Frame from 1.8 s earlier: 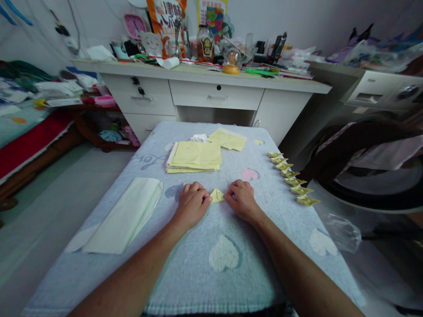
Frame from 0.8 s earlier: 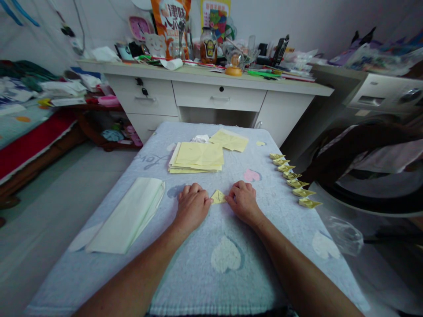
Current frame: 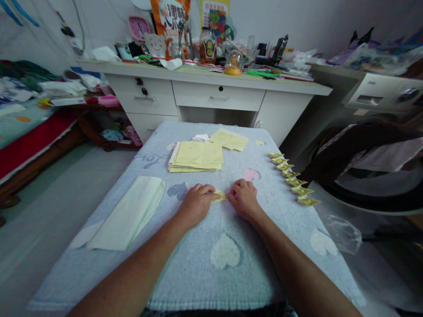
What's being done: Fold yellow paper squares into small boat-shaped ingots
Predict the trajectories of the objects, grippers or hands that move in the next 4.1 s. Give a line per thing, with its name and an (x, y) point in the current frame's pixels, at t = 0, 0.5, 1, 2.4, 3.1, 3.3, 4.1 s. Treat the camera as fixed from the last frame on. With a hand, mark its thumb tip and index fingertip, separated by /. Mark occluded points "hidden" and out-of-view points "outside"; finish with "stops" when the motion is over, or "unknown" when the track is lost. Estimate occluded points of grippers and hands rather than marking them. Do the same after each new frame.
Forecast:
left hand: (209, 200)/(223, 197) (210, 199)/(222, 197) (206, 194)/(211, 190) (212, 199)/(207, 194) (208, 199)/(204, 189) (207, 199)/(207, 190) (214, 198)/(217, 188)
right hand: (228, 195)/(231, 196) (226, 196)/(223, 197) (219, 198)/(222, 198) (221, 198)/(224, 197) (231, 196)/(232, 185) (232, 197)/(230, 185) (221, 200)/(222, 190)

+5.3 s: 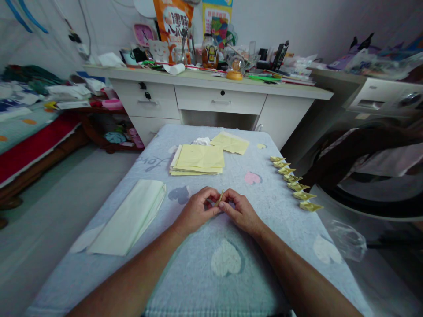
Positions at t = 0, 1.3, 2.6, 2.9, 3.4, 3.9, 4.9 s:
small folded yellow paper: (221, 198) (216, 199) (219, 200) (219, 204) (223, 207) (220, 204) (217, 206)
left hand: (224, 207)/(220, 202) (213, 194)/(214, 190) (225, 207)/(220, 208) (224, 209)/(221, 210) (223, 204)/(221, 204) (214, 202)/(217, 201) (211, 206)/(213, 207)
right hand: (220, 204)/(221, 206) (227, 202)/(216, 195) (222, 199)/(223, 202) (222, 199)/(223, 205) (222, 198)/(224, 205) (230, 210)/(223, 200) (224, 205)/(222, 207)

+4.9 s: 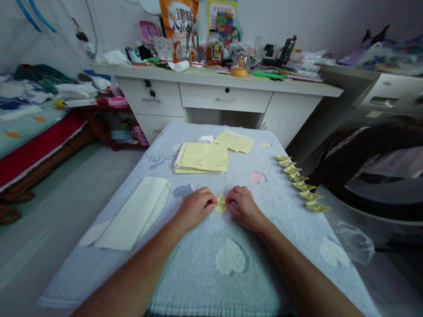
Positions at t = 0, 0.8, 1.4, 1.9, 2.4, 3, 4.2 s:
left hand: (215, 204)/(217, 206) (217, 206)/(220, 208) (217, 203)/(215, 204) (216, 201)/(213, 203) (214, 201)/(213, 201) (216, 198)/(223, 197) (215, 201)/(222, 193)
right hand: (228, 204)/(226, 205) (224, 206)/(220, 206) (226, 203)/(226, 204) (225, 201)/(229, 203) (226, 201)/(229, 203) (225, 200)/(229, 202) (229, 198)/(231, 198)

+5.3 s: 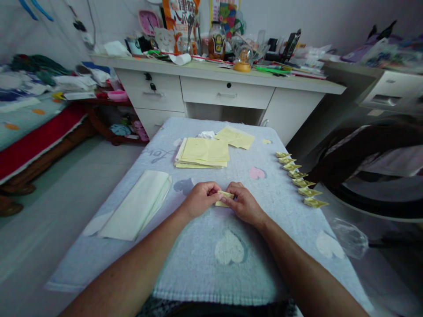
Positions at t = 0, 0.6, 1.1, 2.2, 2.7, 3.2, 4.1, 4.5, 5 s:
small folded yellow paper: (224, 199) (226, 190) (223, 195) (221, 197) stops
left hand: (223, 195)/(220, 198) (224, 193)/(218, 193) (220, 195)/(221, 196) (218, 200)/(216, 203) stops
right hand: (220, 196)/(228, 204) (223, 195)/(225, 196) (229, 196)/(227, 196) (226, 200)/(226, 200) (227, 199)/(227, 199) (227, 196)/(228, 199) (226, 196)/(229, 198) (226, 196)/(229, 198) (229, 193)/(230, 197)

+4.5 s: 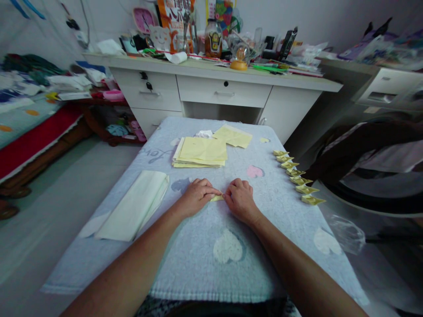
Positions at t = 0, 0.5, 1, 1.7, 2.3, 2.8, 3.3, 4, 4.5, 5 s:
left hand: (213, 195)/(222, 194) (215, 196)/(222, 195) (215, 196)/(221, 195) (219, 197)/(221, 194) (217, 197)/(220, 194) (214, 198)/(221, 193) (215, 198)/(222, 194) (218, 204)/(224, 194) (218, 197)/(222, 195) (220, 195)/(224, 188)

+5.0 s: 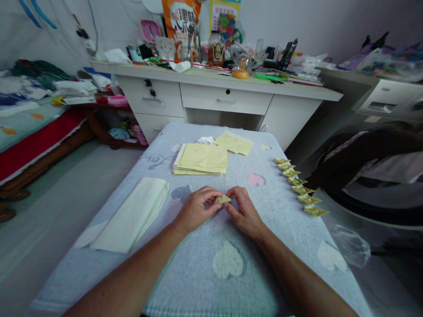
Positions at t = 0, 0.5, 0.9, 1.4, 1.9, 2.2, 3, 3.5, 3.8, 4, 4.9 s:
left hand: (220, 204)/(225, 197) (215, 202)/(223, 194) (214, 204)/(222, 196) (218, 201)/(219, 199) (221, 198)/(219, 196) (225, 202)/(217, 188) (226, 205)/(220, 206) stops

